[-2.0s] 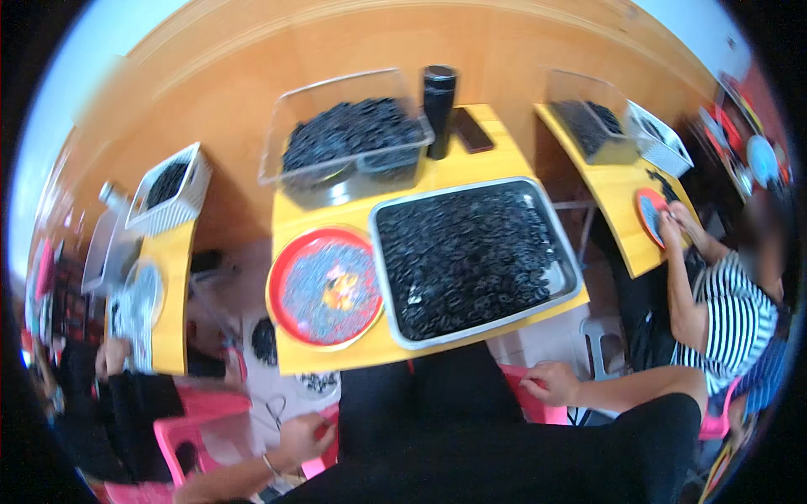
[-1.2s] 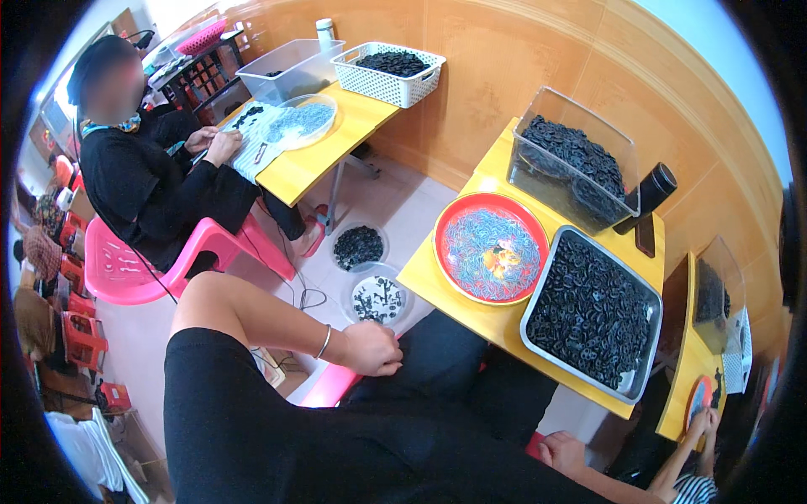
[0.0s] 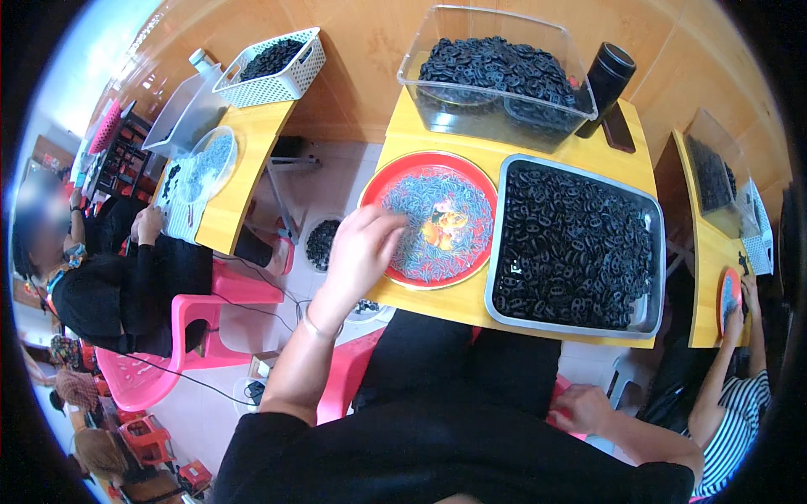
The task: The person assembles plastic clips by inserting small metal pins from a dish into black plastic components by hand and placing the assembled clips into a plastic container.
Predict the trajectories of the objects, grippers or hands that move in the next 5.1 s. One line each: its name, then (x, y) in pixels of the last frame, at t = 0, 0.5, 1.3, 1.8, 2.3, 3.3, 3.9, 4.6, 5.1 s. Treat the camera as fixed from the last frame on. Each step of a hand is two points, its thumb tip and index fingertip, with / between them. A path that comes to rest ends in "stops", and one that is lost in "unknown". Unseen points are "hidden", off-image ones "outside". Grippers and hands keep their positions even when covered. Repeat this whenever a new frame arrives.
black plastic clip piece: hidden hidden hidden (520, 278) (519, 282) (523, 298) (520, 292) (516, 286) (515, 286)
small metal pin: hidden hidden (487, 270) (512, 275) (513, 278) hidden hidden (510, 283) (511, 283)
left hand: (397, 231)/(400, 221) (431, 237)/(437, 234) (484, 271)/(489, 262) (509, 278)/(510, 265) (510, 283)/(510, 272) (501, 277)/(502, 276) (503, 288)/(505, 288) (508, 278)/(508, 281) (508, 281)/(509, 279)
right hand: (558, 412)/(564, 404) (566, 366)/(568, 362) (556, 269)/(553, 262) (532, 281)/(530, 268) (531, 285)/(530, 272) (529, 305)/(532, 301) (528, 307)/(531, 298) (529, 286)/(528, 275) (527, 286)/(524, 273)

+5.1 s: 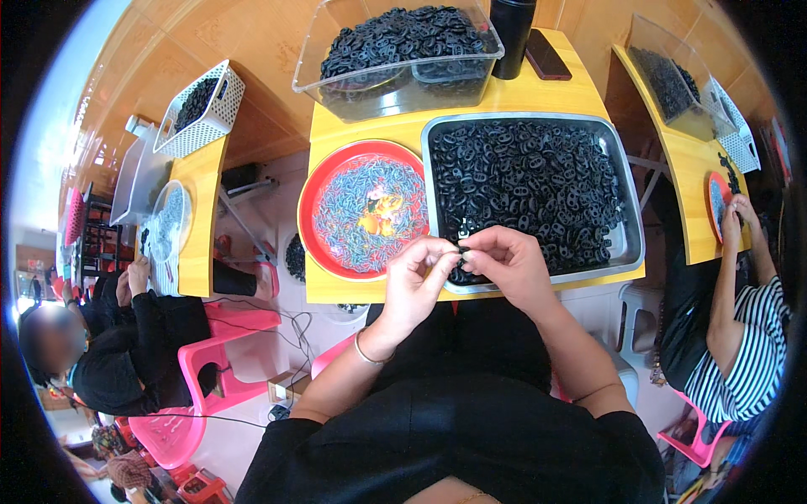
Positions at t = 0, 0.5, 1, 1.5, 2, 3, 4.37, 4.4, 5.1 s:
black plastic clip piece: (463, 256) (502, 228) (496, 229) (480, 236) (473, 244) (469, 251) (468, 255) (467, 254) (467, 277)
black plastic clip piece: hidden hidden hidden (464, 239) (459, 242) (459, 249) (463, 254) (462, 254) (462, 278)
left hand: (455, 252)/(456, 250) (462, 244)/(466, 230) (470, 256)/(470, 248) (463, 244)/(464, 233) (453, 245)/(454, 232) (452, 255)/(453, 236) (455, 257)/(458, 241) (455, 255)/(458, 240) (458, 267)/(455, 245)
right hand: (475, 253)/(468, 240) (508, 223)/(510, 211) (507, 227)/(504, 215) (494, 240)/(491, 225) (484, 248)/(481, 232) (477, 255)/(483, 244) (478, 259)/(478, 245) (477, 260)/(476, 244) (467, 288)/(465, 263)

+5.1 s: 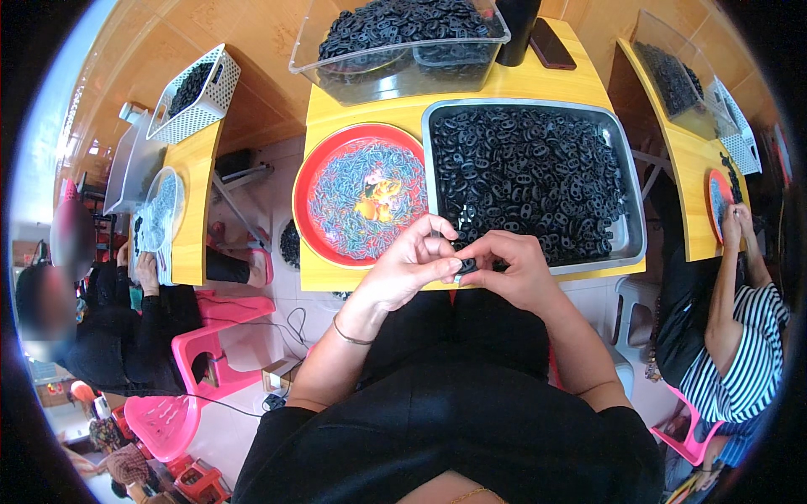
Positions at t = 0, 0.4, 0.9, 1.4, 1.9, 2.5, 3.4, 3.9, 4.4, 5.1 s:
small metal pin: hidden hidden hidden hidden hidden hidden hidden (396, 201) (425, 221) (452, 227)
left hand: (459, 256)/(455, 233) (459, 254)/(456, 228) (467, 250)/(468, 224) (390, 25)/(387, 15) (386, 187)/(388, 184) (390, 189)/(390, 185) (396, 185)/(391, 182) (400, 202)/(398, 193) (421, 221)/(422, 214) (448, 230)/(447, 222)
right hand: (467, 277)/(466, 252) (470, 277)/(465, 248) (474, 276)/(472, 248) (488, 240)/(483, 218) (492, 236)/(484, 229) (488, 239)/(484, 230) (489, 238)/(486, 229) (501, 216)/(495, 207) (476, 213)/(474, 210) (478, 224)/(470, 215)

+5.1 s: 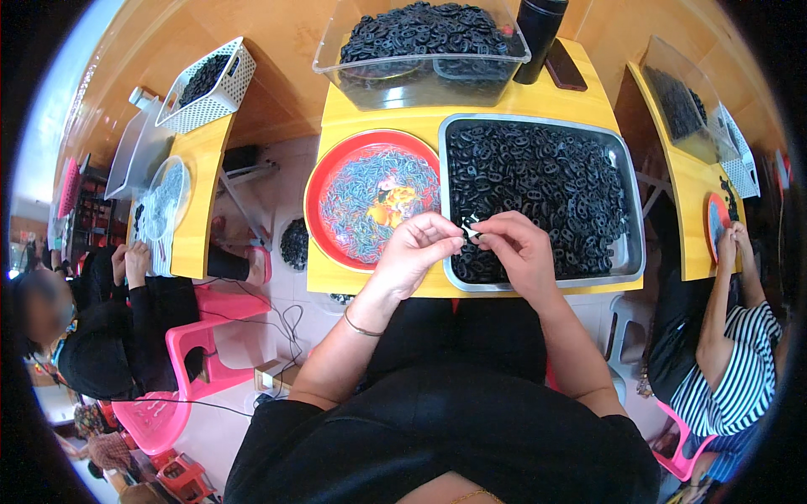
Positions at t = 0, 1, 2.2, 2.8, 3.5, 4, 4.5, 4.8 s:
black plastic clip piece: (474, 236) (479, 245) (483, 241) (511, 222) (515, 220) (512, 223) (505, 226) (496, 236)
left hand: (460, 239)/(460, 231) (470, 244)/(468, 220) (476, 241)/(477, 237) (433, 225)/(428, 226) (477, 237)/(474, 235) (478, 237)/(475, 237) (483, 234)/(476, 226) (483, 236)/(482, 226)
right hand: (489, 235)/(483, 225) (489, 247)/(486, 233) (491, 243)/(489, 229) (518, 225)/(519, 206) (524, 224)/(519, 204) (518, 225)/(514, 207) (514, 229)/(509, 212) (507, 237)/(501, 221)

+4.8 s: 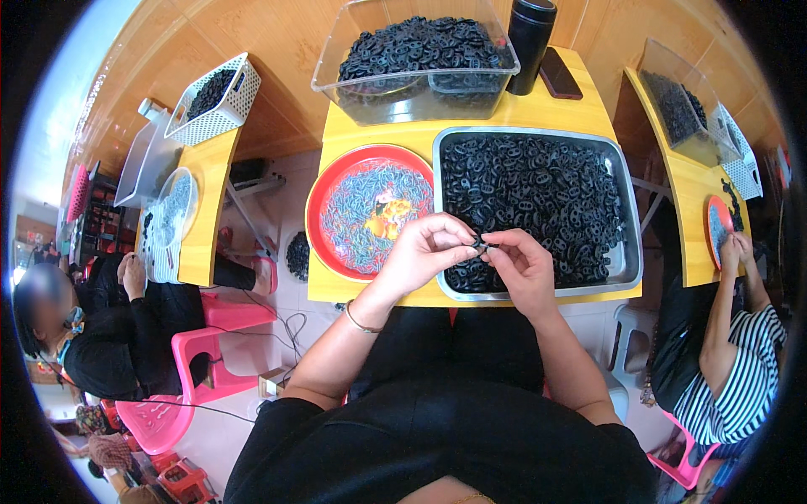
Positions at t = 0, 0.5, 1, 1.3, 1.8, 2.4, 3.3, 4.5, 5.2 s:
black plastic clip piece: (485, 247) (488, 242) (485, 245) (483, 247) (481, 246) (480, 246) (480, 249) (474, 280) (475, 243)
black plastic clip piece: (477, 244) (473, 238) (474, 240) (473, 242) (470, 243) (474, 245) (475, 249) (470, 282) (473, 247)
left hand: (473, 247)/(472, 238) (466, 238)/(470, 222) (469, 243)/(472, 231) (467, 245)/(466, 234) (467, 247)/(469, 228) (470, 248)/(477, 230) (472, 255)/(478, 235) (466, 277)/(465, 247) (469, 235)/(468, 214)
right hand: (496, 248)/(490, 233) (495, 249)/(495, 233) (491, 251)/(491, 238) (489, 254)/(489, 240) (490, 252)/(490, 238) (488, 253)/(493, 241) (487, 257)/(495, 246) (474, 295)/(470, 268) (486, 279)/(487, 236)

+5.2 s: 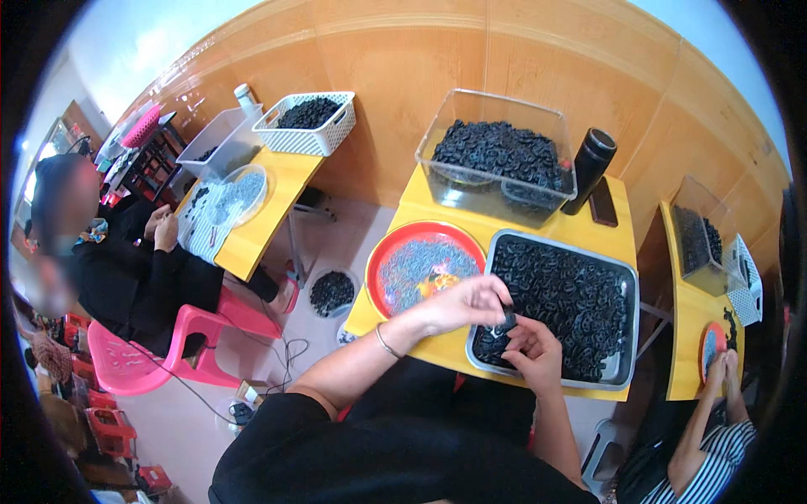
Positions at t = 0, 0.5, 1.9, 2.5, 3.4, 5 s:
small metal pin: hidden hidden hidden hidden (453, 298) (473, 307)
left hand: (505, 311)/(509, 295) (479, 122)/(489, 138) (447, 282)/(452, 278) (455, 273)/(452, 271) (451, 300)/(452, 294) (470, 306)/(473, 298)
right hand: (505, 352)/(516, 317) (513, 338)/(512, 330) (509, 336)/(506, 328) (513, 337)/(509, 331) (503, 341)/(499, 326) (501, 318)/(496, 312)

